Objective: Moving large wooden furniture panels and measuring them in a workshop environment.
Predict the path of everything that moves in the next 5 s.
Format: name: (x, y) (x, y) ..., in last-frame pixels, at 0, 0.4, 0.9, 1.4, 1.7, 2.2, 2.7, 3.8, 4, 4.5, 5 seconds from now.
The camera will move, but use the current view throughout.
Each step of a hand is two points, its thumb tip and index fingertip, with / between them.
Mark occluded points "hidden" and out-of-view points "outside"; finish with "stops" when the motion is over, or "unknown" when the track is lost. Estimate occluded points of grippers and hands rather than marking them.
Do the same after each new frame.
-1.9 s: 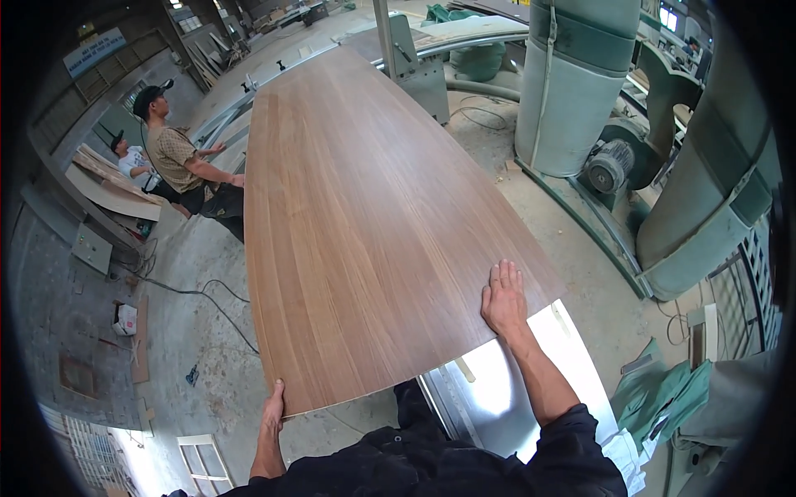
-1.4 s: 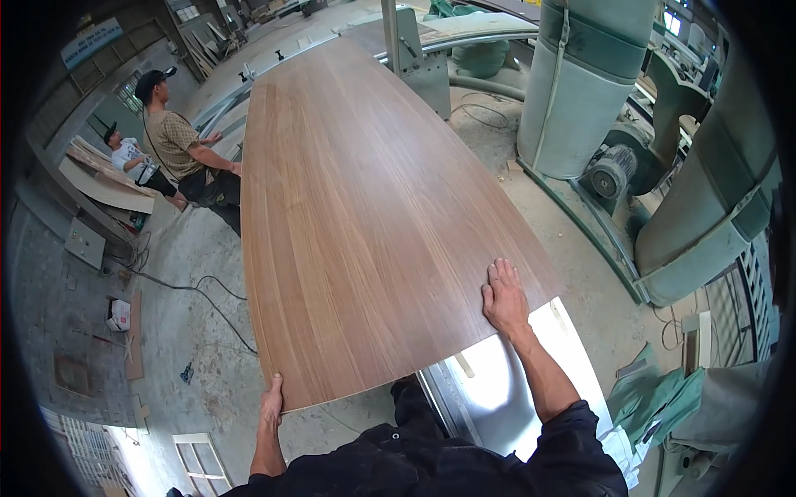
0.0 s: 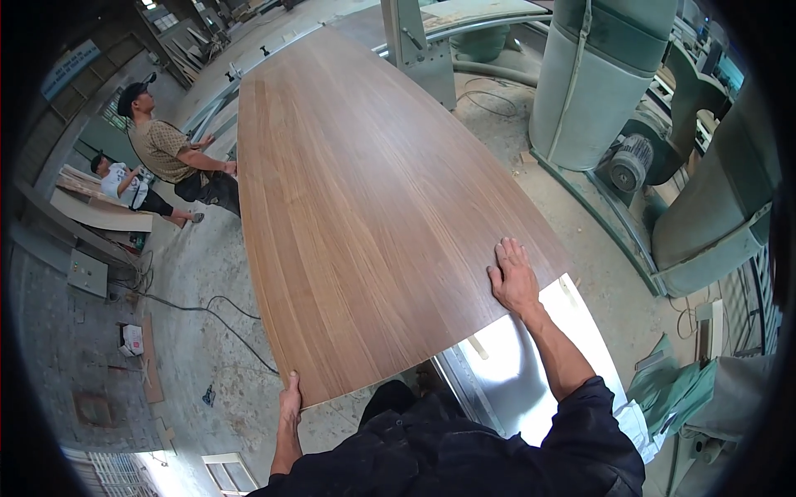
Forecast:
large wood-grain panel: (367, 209) (363, 203) (368, 195) (365, 188) (361, 178) (359, 171) (359, 174) (351, 161) (343, 149) (342, 145) (340, 135)
metal sliding saw table: (512, 367) (509, 359) (511, 351) (507, 340) (499, 323) (496, 314) (497, 319) (486, 290) (471, 268) (470, 255) (461, 241)
left hand: (294, 372)/(295, 387) (288, 366)/(294, 379) (290, 355)/(295, 368) (291, 344)/(292, 358) (291, 338)/(295, 356) (289, 329)/(293, 348) (286, 323)/(291, 339) (282, 300)/(288, 318) (281, 296)/(288, 314) (278, 287)/(285, 307) (279, 275)/(283, 294)

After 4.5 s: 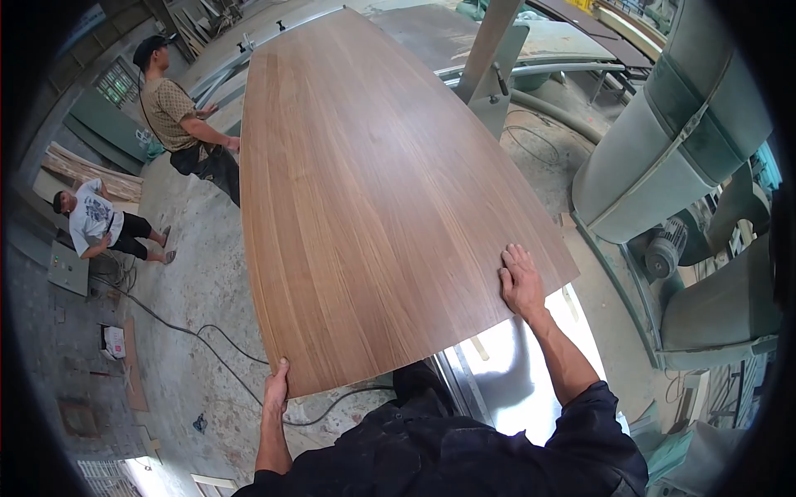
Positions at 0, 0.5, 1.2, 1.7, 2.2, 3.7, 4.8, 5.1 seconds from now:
large wood-grain panel: (376, 196) (373, 179) (365, 160) (358, 150) (355, 141) (374, 159) (371, 158) (371, 153)
metal sliding saw table: (512, 367) (506, 350) (492, 323) (479, 309) (470, 294) (497, 295) (485, 299) (490, 282)
left hand: (283, 359)/(288, 370) (283, 344)/(285, 356) (277, 323)/(277, 331) (269, 308)/(270, 318) (265, 292)/(265, 305) (268, 310)/(268, 324) (268, 308)/(258, 327) (270, 300)/(267, 318)
right hand: (505, 270)/(506, 252) (497, 253)/(499, 237) (479, 229)/(480, 212) (465, 214)/(468, 198) (454, 201)/(458, 185) (447, 210)/(451, 196) (443, 205)/(445, 193) (440, 202)/(443, 190)

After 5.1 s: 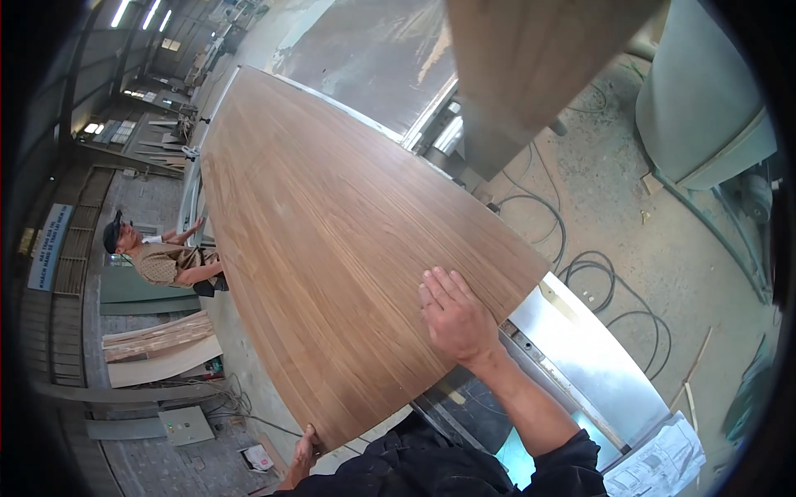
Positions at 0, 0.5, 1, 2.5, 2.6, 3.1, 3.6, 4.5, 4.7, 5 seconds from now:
large wood-grain panel: (336, 239) (317, 241) (298, 243) (315, 252) (325, 243) (337, 228) (321, 257) (334, 241) (330, 256) (333, 259)
metal sliding saw table: (560, 354) (554, 355) (487, 376) (499, 353) (513, 344) (532, 332) (501, 354) (511, 339) (500, 352) (495, 355)
left hand: (310, 426)/(318, 434) (308, 412)/(324, 410) (313, 401)/(326, 402) unknown
right hand: (428, 310)/(427, 287) (426, 293)/(419, 272) (422, 276)/(413, 257) (445, 271)/(435, 254) (446, 271)/(437, 254) unknown

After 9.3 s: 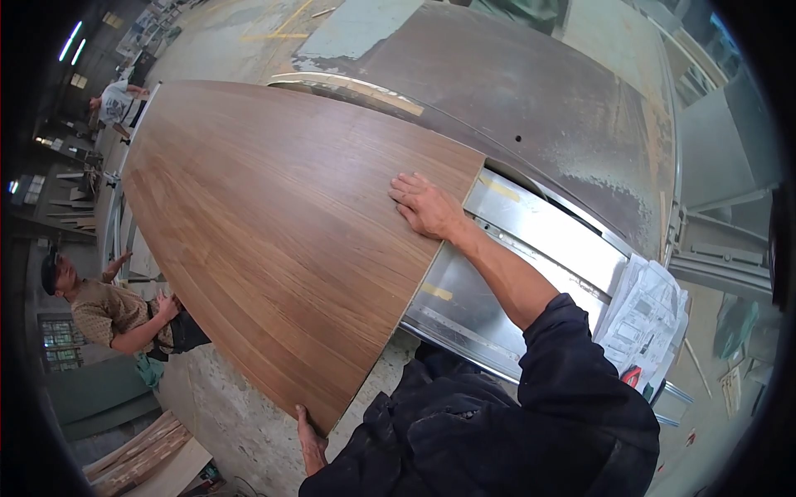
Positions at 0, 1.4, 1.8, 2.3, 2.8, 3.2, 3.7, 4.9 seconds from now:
large wood-grain panel: (286, 221) (254, 236) (270, 236) (249, 266) (238, 279) (246, 290) (259, 305) (334, 363)
thin wood offcut strips: (351, 86) (253, 21) (215, 30) (215, 30) hidden hidden hidden hidden
metal sliding saw table: (485, 283) (511, 320) stops
left hand: (297, 406)/(307, 401) (314, 416)/(321, 416) (316, 416)/(325, 417) (310, 414)/(320, 415) (261, 369)/(276, 372) (259, 386)/(275, 385) (229, 370)/(244, 364) (279, 415)/(291, 407)
right hand: (401, 208)/(393, 192) (250, 11)/(248, 10) outside (380, 304)/(373, 290) (368, 360)/(378, 350) (362, 393)/(377, 382) (350, 396)/(368, 385) (444, 444)/(472, 427)

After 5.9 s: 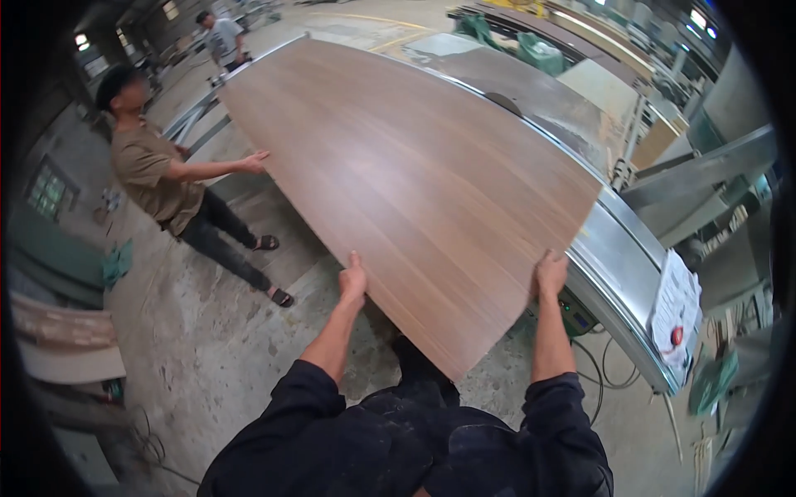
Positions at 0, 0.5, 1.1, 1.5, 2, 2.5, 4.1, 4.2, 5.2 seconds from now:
large wood-grain panel: (404, 180) (441, 178) (513, 234) (547, 240) (511, 208) (456, 185) (526, 225) (532, 232) (575, 299)
metal sliding saw table: (618, 261) (657, 285) (686, 335) (707, 365) (730, 364) hidden hidden hidden hidden
left hand: (353, 251)/(358, 269) (418, 291)/(415, 305) (422, 307)/(421, 311) (490, 361)/(477, 376) (361, 186)/(361, 202) (303, 131)/(296, 144) (327, 139)/(318, 143) (330, 144)/(322, 147) (360, 170)/(349, 165)
right hand: (553, 249)/(559, 255) (617, 289)/(615, 289) (650, 346)/(646, 348) (653, 344)/(663, 334) (581, 294)/(594, 276) (620, 333)/(633, 314) (640, 402)/(655, 392) (642, 406)/(657, 397) (653, 412)/(667, 407)

